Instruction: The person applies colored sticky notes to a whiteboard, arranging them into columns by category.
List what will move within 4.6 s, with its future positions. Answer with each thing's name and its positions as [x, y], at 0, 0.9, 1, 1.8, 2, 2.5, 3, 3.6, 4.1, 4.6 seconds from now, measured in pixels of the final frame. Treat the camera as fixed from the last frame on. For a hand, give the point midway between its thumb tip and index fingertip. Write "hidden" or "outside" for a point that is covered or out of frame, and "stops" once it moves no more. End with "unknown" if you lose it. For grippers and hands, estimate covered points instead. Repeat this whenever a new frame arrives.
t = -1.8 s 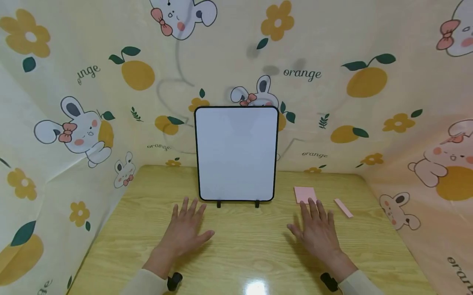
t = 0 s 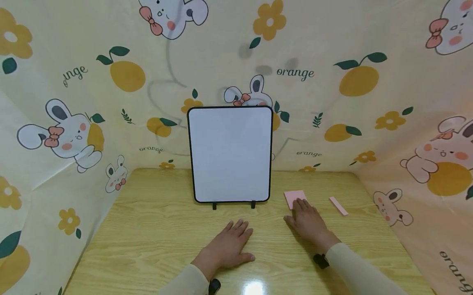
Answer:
pink square sticky note pad: [296, 200] [266, 223] [261, 224] [240, 226] [236, 226] [232, 228] stops
right hand: [295, 209] [269, 236] [265, 239] [246, 232] [242, 233] [240, 234] [239, 233] [241, 235] [242, 238] [243, 240]

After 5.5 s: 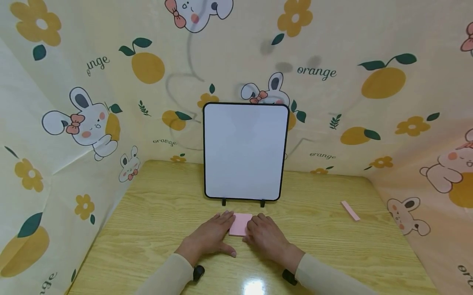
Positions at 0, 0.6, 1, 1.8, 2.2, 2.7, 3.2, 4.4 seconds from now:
right hand: [252, 234] [251, 233] [252, 234] [247, 246] [248, 242] [250, 241] [251, 238] [250, 231]

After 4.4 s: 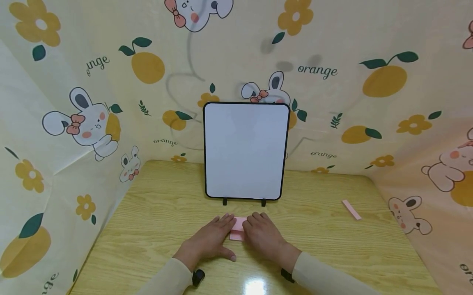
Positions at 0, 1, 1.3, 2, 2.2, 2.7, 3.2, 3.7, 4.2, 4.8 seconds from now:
pink square sticky note: [239, 225] [239, 222] [239, 221] [240, 217] [240, 216] [240, 214] [240, 211] [244, 179] [236, 146] [227, 138]
right hand: [251, 231] [252, 229] [253, 224] [254, 215] [254, 212] [253, 209] [254, 206] [256, 181] [250, 152] [240, 145]

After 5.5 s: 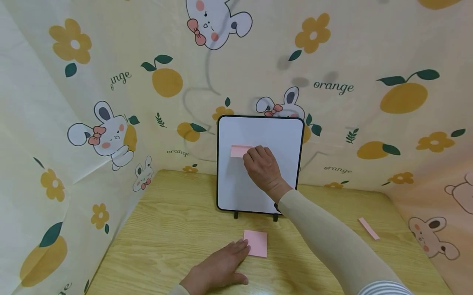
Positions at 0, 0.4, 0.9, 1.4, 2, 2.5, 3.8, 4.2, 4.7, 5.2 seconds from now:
right hand: [253, 158] [252, 159] [248, 161] [247, 165] [249, 167] [251, 171] [254, 161] [244, 158] [255, 159] [251, 159]

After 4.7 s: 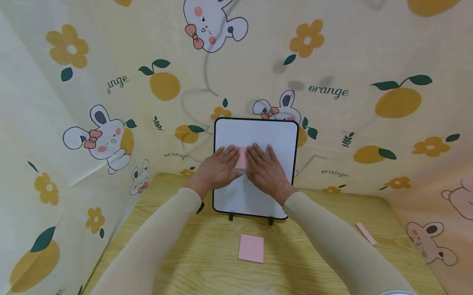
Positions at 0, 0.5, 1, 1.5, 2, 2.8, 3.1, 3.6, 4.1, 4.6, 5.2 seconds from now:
left hand: [244, 163] [238, 161] [237, 163] [238, 175] [239, 180] [239, 211] [244, 236] [251, 251] [252, 253] unknown

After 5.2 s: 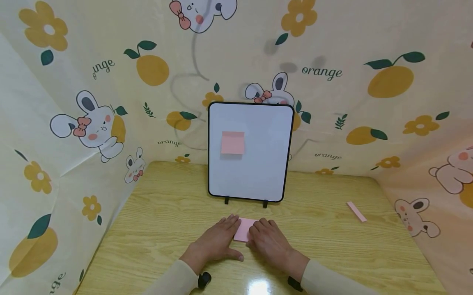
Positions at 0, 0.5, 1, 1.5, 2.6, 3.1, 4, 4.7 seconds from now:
pink square sticky note: [245, 229] [244, 226] [243, 225] [243, 225] [242, 222] [243, 221] [243, 217] [244, 214]
right hand: [255, 239] [257, 237] [256, 234] [256, 232] [255, 229] [255, 228] [258, 214] [258, 209]

